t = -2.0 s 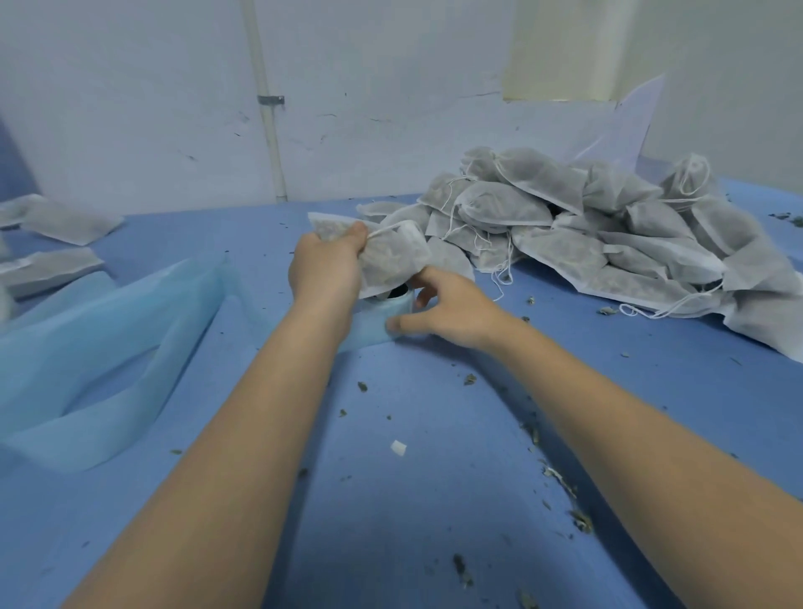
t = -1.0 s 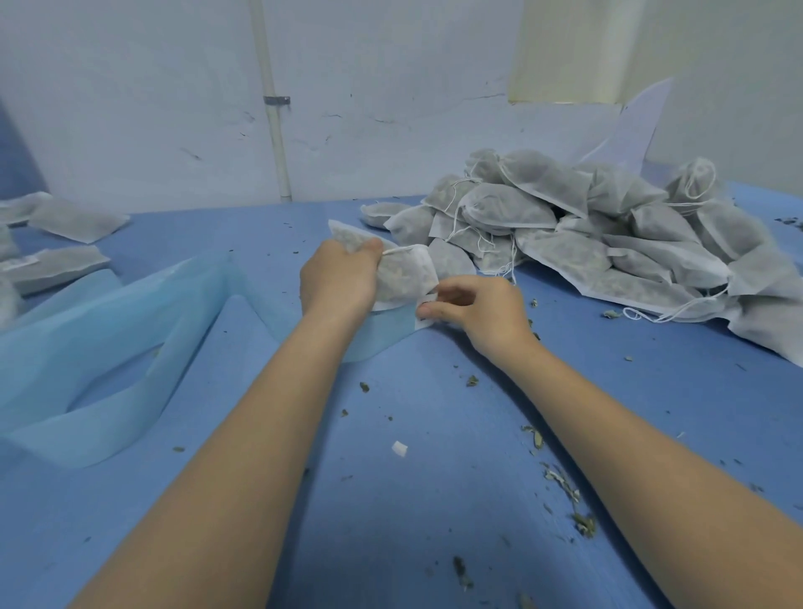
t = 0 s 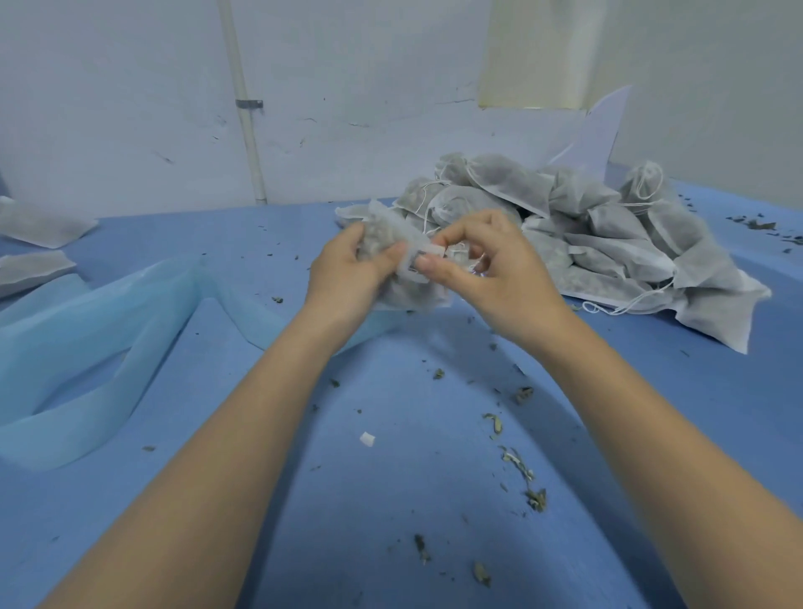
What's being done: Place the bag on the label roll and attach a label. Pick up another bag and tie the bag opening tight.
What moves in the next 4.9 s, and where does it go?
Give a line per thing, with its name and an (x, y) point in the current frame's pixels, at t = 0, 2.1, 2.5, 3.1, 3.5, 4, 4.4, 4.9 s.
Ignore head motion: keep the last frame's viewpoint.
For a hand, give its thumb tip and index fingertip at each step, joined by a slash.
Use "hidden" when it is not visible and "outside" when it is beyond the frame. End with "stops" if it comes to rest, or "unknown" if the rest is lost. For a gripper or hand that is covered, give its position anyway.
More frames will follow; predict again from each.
white drawstring herb bag: (550, 251) (550, 251) (550, 251) (538, 250) (513, 285) (463, 358) (436, 344) (385, 359)
right hand: (413, 262)/(427, 253) (424, 192)/(399, 212) (552, 240)/(535, 249) (574, 245)/(550, 256) (536, 253)/(525, 233) (499, 287)/(519, 333) (496, 274)/(474, 316) (495, 271)/(487, 292)

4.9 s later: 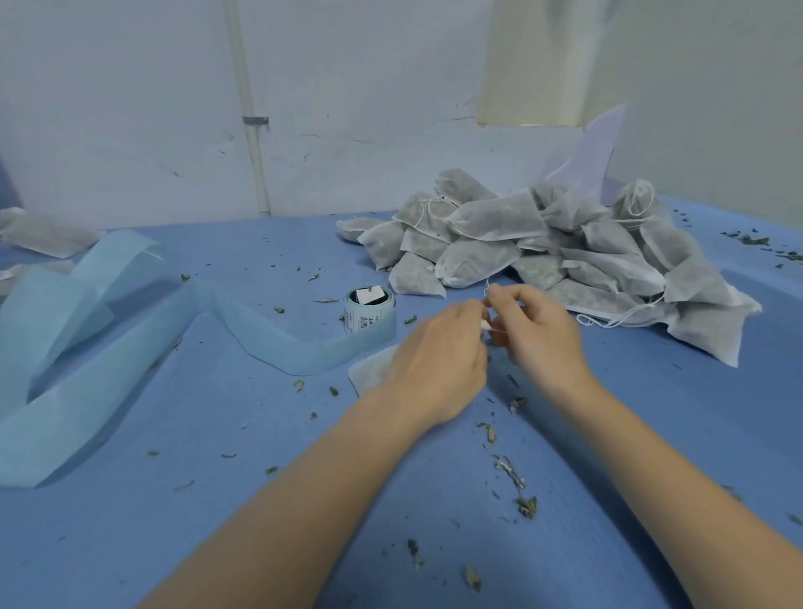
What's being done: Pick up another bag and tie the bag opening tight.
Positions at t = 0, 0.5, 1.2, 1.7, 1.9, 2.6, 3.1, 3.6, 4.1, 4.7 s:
white drawstring herb bag: (383, 369) (376, 382) (431, 401) (424, 400) (427, 399) (363, 394) (364, 396) (366, 395) (437, 395) (467, 404)
left hand: (480, 322)/(484, 308) (466, 301)/(477, 316) (469, 307)/(467, 318) (438, 305)/(453, 322) (454, 310)/(467, 323) (452, 308)/(452, 323) (449, 316)/(459, 311) (457, 301)/(456, 313) (449, 297)/(456, 303) (446, 286)/(450, 288)
right hand: (489, 284)/(482, 305) (506, 294)/(512, 316) (473, 331)/(437, 294) (455, 321)/(459, 332) (463, 321)/(453, 331) (464, 319)/(456, 328) (470, 314)/(470, 315) (465, 307)/(466, 322) (459, 298)/(456, 313) (467, 288)/(465, 291)

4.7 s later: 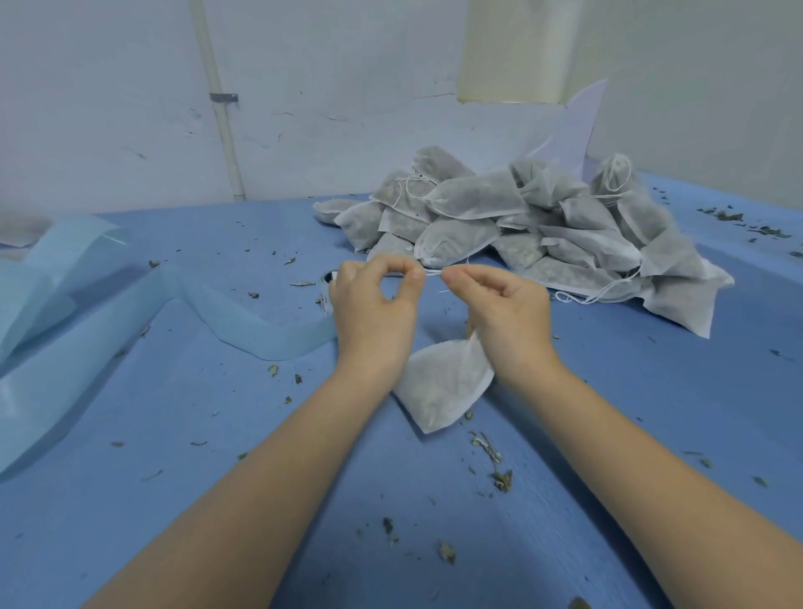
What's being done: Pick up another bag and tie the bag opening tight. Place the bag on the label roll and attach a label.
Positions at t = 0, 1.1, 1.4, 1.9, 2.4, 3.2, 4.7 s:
white drawstring herb bag: (443, 382) (429, 323) (390, 270) (314, 234) (341, 262) (337, 262) (351, 252)
label roll with blue backing strip: (329, 291) (329, 291) (334, 289) (340, 286) (341, 311) (350, 307) (357, 307)
left hand: (421, 264)/(424, 265) (428, 299)/(440, 302) (365, 255)/(373, 265) (281, 226)/(289, 230) (309, 241)/(316, 253) (307, 242)/(314, 255) (326, 232)/(327, 250)
right hand: (443, 265)/(440, 268) (430, 305)/(431, 303) (447, 258)/(430, 254) (332, 315)/(344, 256) (339, 318)/(344, 283) (361, 310)/(376, 299) (367, 322)/(386, 305)

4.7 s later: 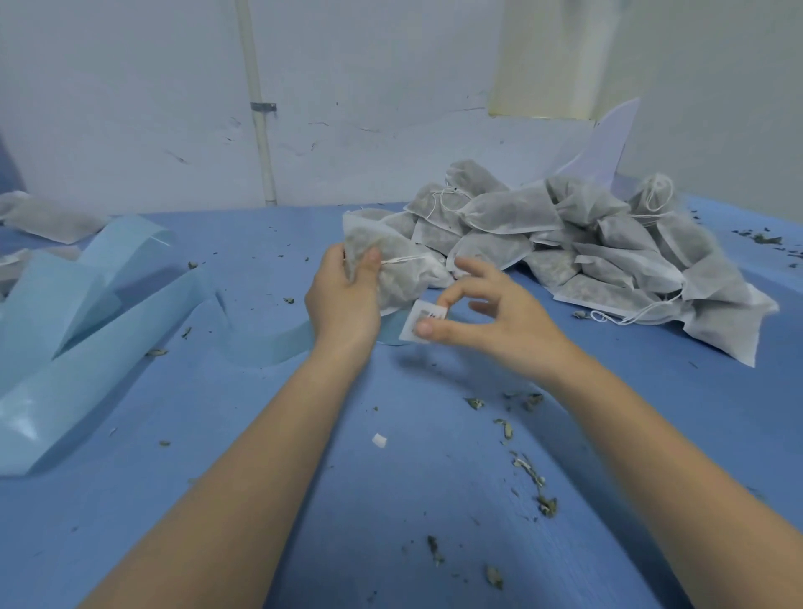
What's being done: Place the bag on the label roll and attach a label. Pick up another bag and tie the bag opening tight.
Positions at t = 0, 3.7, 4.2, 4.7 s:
white drawstring herb bag: (614, 301) (591, 263) (508, 332) (523, 332)
right hand: (411, 335)/(431, 319) (618, 260)/(602, 253) (540, 296)/(518, 295) (524, 291)/(521, 314)

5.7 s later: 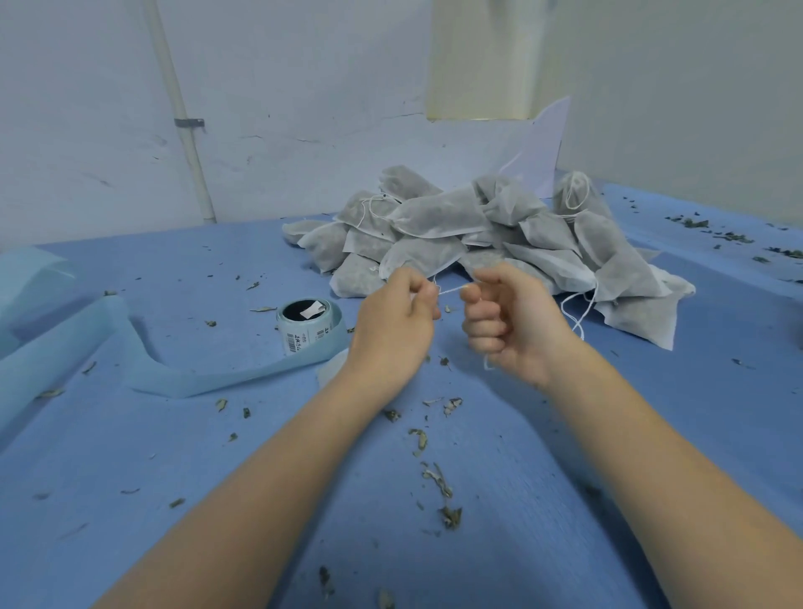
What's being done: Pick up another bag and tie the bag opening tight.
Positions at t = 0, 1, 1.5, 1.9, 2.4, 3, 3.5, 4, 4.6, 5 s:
white drawstring herb bag: (336, 368) (338, 378) (402, 384) (331, 384) (334, 387) (327, 389) (374, 378) (433, 387) (436, 335) (416, 323)
left hand: (431, 281)/(436, 295) (416, 292)/(431, 304) (449, 297)/(451, 312) (419, 300)/(427, 312) (417, 313)/(429, 310) (412, 305)/(409, 312) (418, 286)/(430, 291) (405, 279)/(403, 279) (420, 307)/(431, 317) (412, 297)/(419, 305)
right hand: (468, 280)/(474, 300) (450, 306)/(450, 299) (438, 300)/(460, 322) (431, 312)/(426, 312) (433, 322)/(431, 321) (428, 310)/(424, 314) (428, 293)/(425, 301) (436, 278)/(439, 278) (453, 279)/(458, 287) (416, 310)/(417, 309)

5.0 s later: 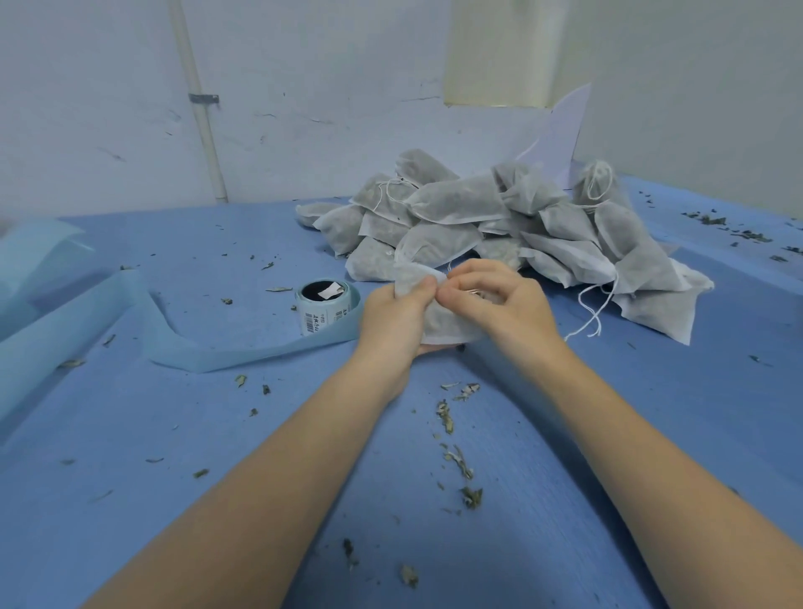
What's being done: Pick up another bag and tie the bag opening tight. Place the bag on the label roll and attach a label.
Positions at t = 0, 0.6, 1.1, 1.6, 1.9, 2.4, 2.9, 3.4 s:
white drawstring herb bag: (435, 308) (310, 242) (335, 253) (337, 257) (342, 257) (340, 259) (337, 261) (374, 246)
small white printed label: hidden hidden (341, 309) (338, 321) (340, 316) (323, 341) (311, 354) (392, 256)
left hand: (432, 281)/(437, 289) (273, 214)/(273, 234) (301, 214)/(299, 232) (299, 221)/(293, 239) (302, 224)/(295, 243) (301, 221)/(291, 242) (301, 222)/(294, 238) (377, 233)/(384, 237)
right hand: (437, 294)/(439, 293) (337, 326)/(350, 274) (300, 326)/(334, 279) (335, 323)/(350, 293) (339, 314)/(349, 313) (314, 344)/(326, 341) (309, 350)/(320, 349) (384, 254)/(399, 254)

